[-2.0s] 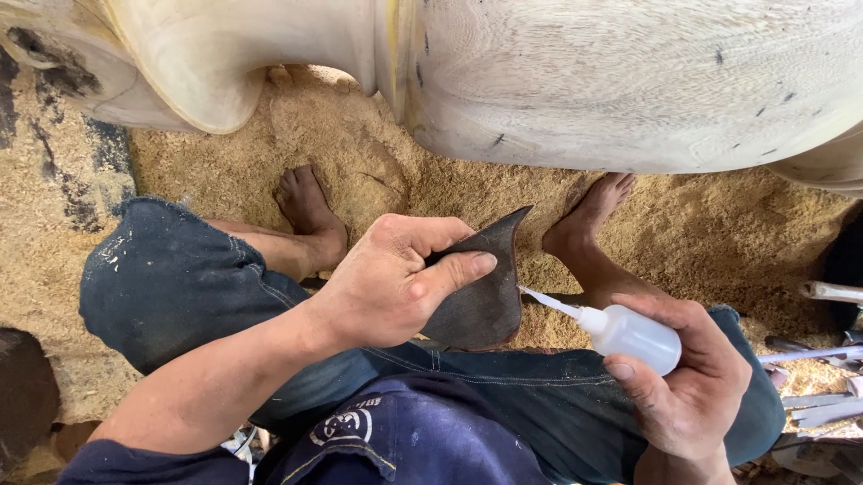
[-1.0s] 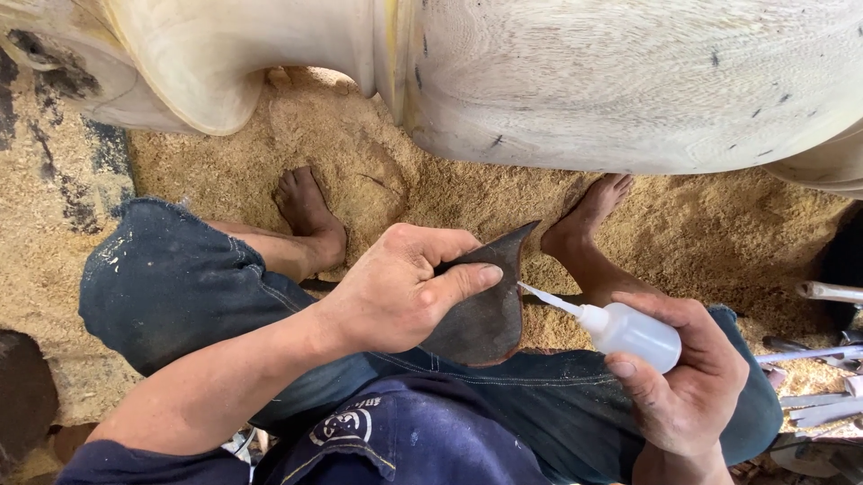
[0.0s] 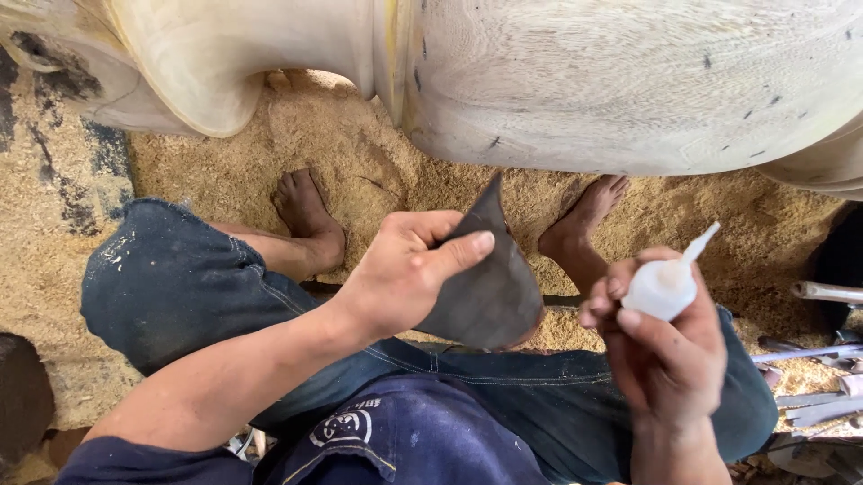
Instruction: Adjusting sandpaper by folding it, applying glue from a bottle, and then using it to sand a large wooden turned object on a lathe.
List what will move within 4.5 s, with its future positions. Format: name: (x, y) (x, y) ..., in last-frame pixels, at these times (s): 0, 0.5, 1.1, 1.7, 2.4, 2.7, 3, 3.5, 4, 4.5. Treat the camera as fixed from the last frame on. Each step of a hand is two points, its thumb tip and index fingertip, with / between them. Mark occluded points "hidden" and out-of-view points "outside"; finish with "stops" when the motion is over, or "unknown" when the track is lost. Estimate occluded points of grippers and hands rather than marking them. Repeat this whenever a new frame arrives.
dark folded sandpaper: (485, 280) (523, 263) (513, 246) (496, 272) (507, 280) (515, 301) (517, 296) (522, 312) (530, 299) (530, 294)
translucent plastic glue bottle: (661, 290) (640, 283) (609, 281) (588, 277) (665, 303) (652, 303) (635, 290) (639, 297) (630, 299) (640, 304)
left hand: (482, 245)/(495, 254) (518, 230)/(520, 233) (515, 225)/(510, 212) (482, 285)/(484, 274) (491, 299)/(504, 235) (491, 312)/(501, 277) (510, 304)/(509, 280) (507, 313)/(504, 281) (504, 304)/(499, 279) (528, 295)/(526, 230)
right hand: (627, 314)/(637, 256) (571, 280)/(626, 264) (540, 284)/(595, 265) (535, 298)/(576, 261) (596, 321)/(643, 278) (585, 322)/(632, 279) (570, 294)/(616, 270) (579, 314)/(609, 271) (559, 286)/(616, 281) (576, 284)/(619, 281)

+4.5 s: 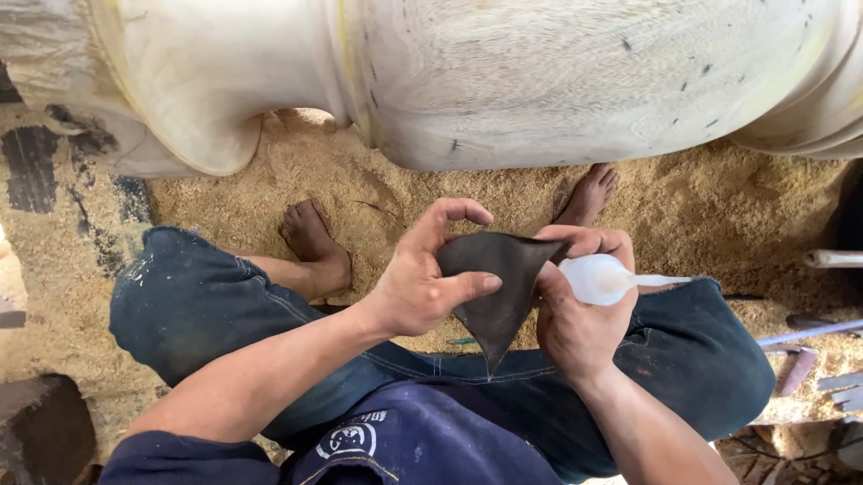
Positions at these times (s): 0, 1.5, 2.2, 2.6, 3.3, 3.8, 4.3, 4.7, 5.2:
dark folded sandpaper: (496, 283) (429, 258) (428, 261) (424, 260) (418, 261) (418, 260) (418, 264) (423, 261) (418, 249)
translucent plastic glue bottle: (596, 279) (553, 282) (520, 279) (519, 279) (551, 274) (509, 305) (496, 305) (506, 303) (521, 303)
left hand: (497, 285)/(487, 225) (461, 255)/(430, 246) (453, 266)/(420, 246) (452, 266)/(421, 244) (448, 265)/(414, 246) (447, 260)/(410, 248) (449, 264)/(415, 250) (449, 263)/(419, 242) (447, 250)/(412, 232)
right hand: (533, 267)/(578, 261) (549, 303)/(554, 257) (489, 303)/(516, 254) (488, 302)/(513, 254) (528, 286)/(557, 249) (493, 327)/(509, 279) (476, 330)/(489, 279) (480, 329)/(495, 275) (495, 328)/(515, 275)

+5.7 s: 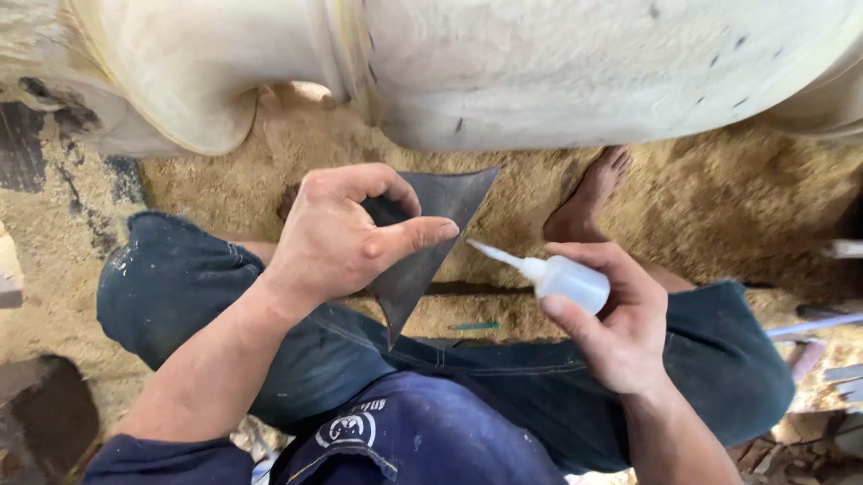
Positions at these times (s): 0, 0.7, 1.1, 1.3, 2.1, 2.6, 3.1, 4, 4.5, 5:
dark folded sandpaper: (423, 234) (426, 224) (423, 232) (457, 258) (478, 295) (470, 297) (473, 291) (515, 252) (510, 248) (516, 262)
translucent plastic glue bottle: (570, 284) outside outside stops
left hand: (448, 230)/(415, 221) (413, 228)/(401, 218) (419, 240)/(380, 144) (441, 268)/(433, 183) (480, 270)/(491, 265) (473, 255)/(473, 255) (459, 293)/(468, 269) (436, 263)/(447, 136) (468, 261)/(450, 277) (483, 277)/(478, 274)
right hand: (547, 308)/(558, 254) outside (744, 36)/(708, 32) (521, 255)/(513, 208) (515, 260)/(524, 266) (482, 290)/(502, 303) (519, 312)/(499, 288) (544, 294)/(540, 289) (506, 276)/(523, 274) (489, 293)/(507, 285)

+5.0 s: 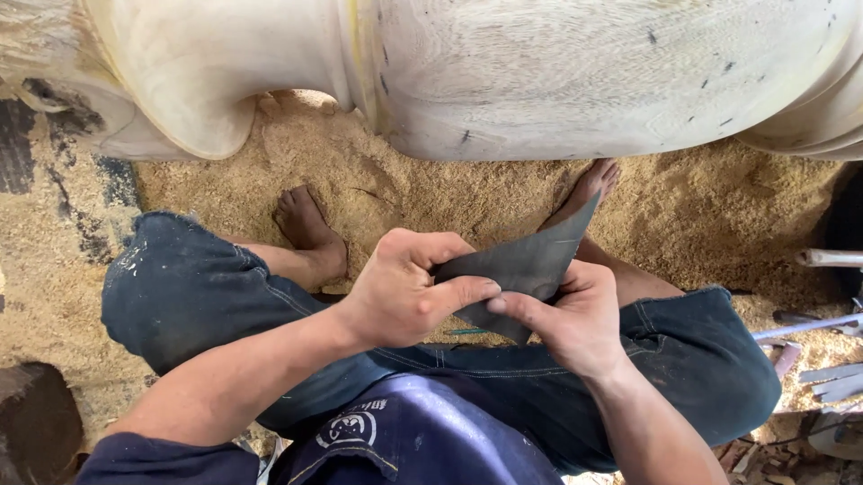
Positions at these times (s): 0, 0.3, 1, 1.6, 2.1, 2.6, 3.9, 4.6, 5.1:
dark folded sandpaper: (518, 272) (529, 268) (528, 256) (473, 281) (496, 255) (486, 232) (504, 290) (475, 236) (503, 176)
left hand: (488, 286)/(483, 284) (481, 264)/(480, 273) (483, 256)/(486, 255) (457, 262)/(479, 243) (450, 240)/(469, 240) (458, 201)/(473, 218) (498, 210)/(495, 276) (449, 141)/(443, 202) (460, 190)/(460, 186)
right hand: (491, 302)/(508, 294) (507, 278)/(522, 278) (507, 264)/(525, 256) (613, 305)/(535, 250) (537, 269)/(531, 254) (509, 242)/(500, 224) (594, 239)/(517, 293) (517, 247)/(501, 242) (528, 239)/(528, 242)

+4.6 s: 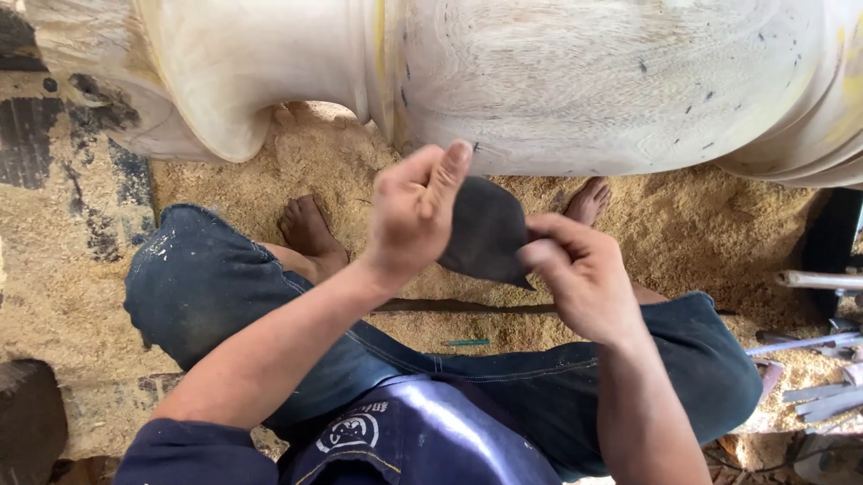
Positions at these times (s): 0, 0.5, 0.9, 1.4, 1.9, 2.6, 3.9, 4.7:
dark folded sandpaper: (483, 234) (510, 180) (505, 198) (484, 226) (478, 228) (500, 216) (484, 263) (461, 244)
left hand: (465, 147)/(455, 203) (476, 188)/(476, 184) (460, 180)/(467, 182) (478, 205)/(476, 202) (473, 176)/(475, 193) (482, 214)/(484, 218) (487, 274)/(495, 264) (466, 252)/(475, 243)
right hand: (520, 246)/(505, 242) (529, 242)/(529, 245) (509, 288)/(505, 281) (533, 264)/(530, 234) (574, 245)/(521, 260) (557, 245)/(564, 234) (567, 302)/(546, 296) (647, 154)/(624, 171)

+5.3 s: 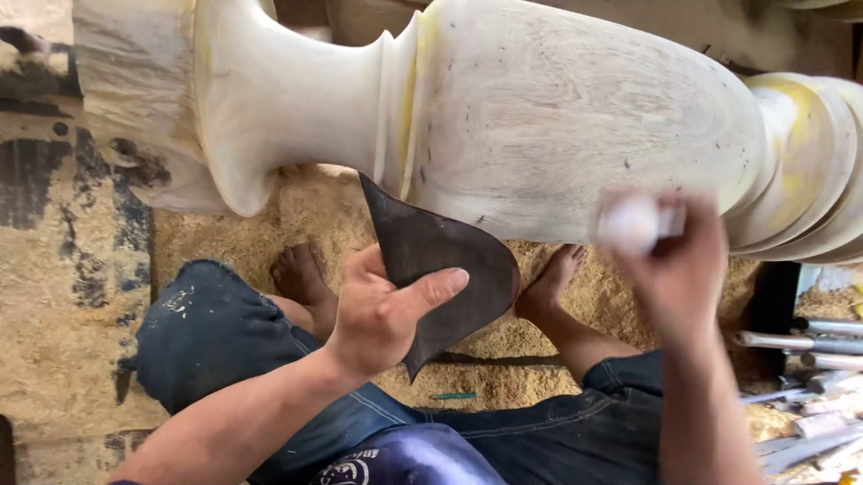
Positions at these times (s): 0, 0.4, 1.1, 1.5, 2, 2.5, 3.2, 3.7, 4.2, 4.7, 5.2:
dark folded sandpaper: (438, 273) (452, 276) (451, 278) (455, 277) (456, 277) (449, 270) (456, 262) (454, 256) stops
translucent plastic glue bottle: (634, 222) (615, 349) (612, 350) (617, 347) (617, 348) (607, 361) (634, 350) (592, 361) (564, 375) (562, 375) (574, 372)
left hand: (455, 280)/(456, 276) (469, 289)/(471, 273) (470, 289)/(470, 280) (472, 293)/(474, 280) (473, 292)/(474, 280) (466, 287)/(468, 271) (434, 257)/(456, 253) (445, 259)/(447, 268) (459, 273)/(456, 261) (460, 275)/(462, 257) (460, 278)/(464, 253)
right hand: (610, 240)/(660, 201) (592, 371)/(621, 315) (581, 370)/(614, 320) (585, 370)/(616, 319) (585, 369)/(616, 319) (575, 385)/(604, 334) (636, 373)/(657, 326) (606, 389)/(615, 333) (572, 408)/(583, 348) (574, 409)/(587, 352) (579, 404)/(596, 349)

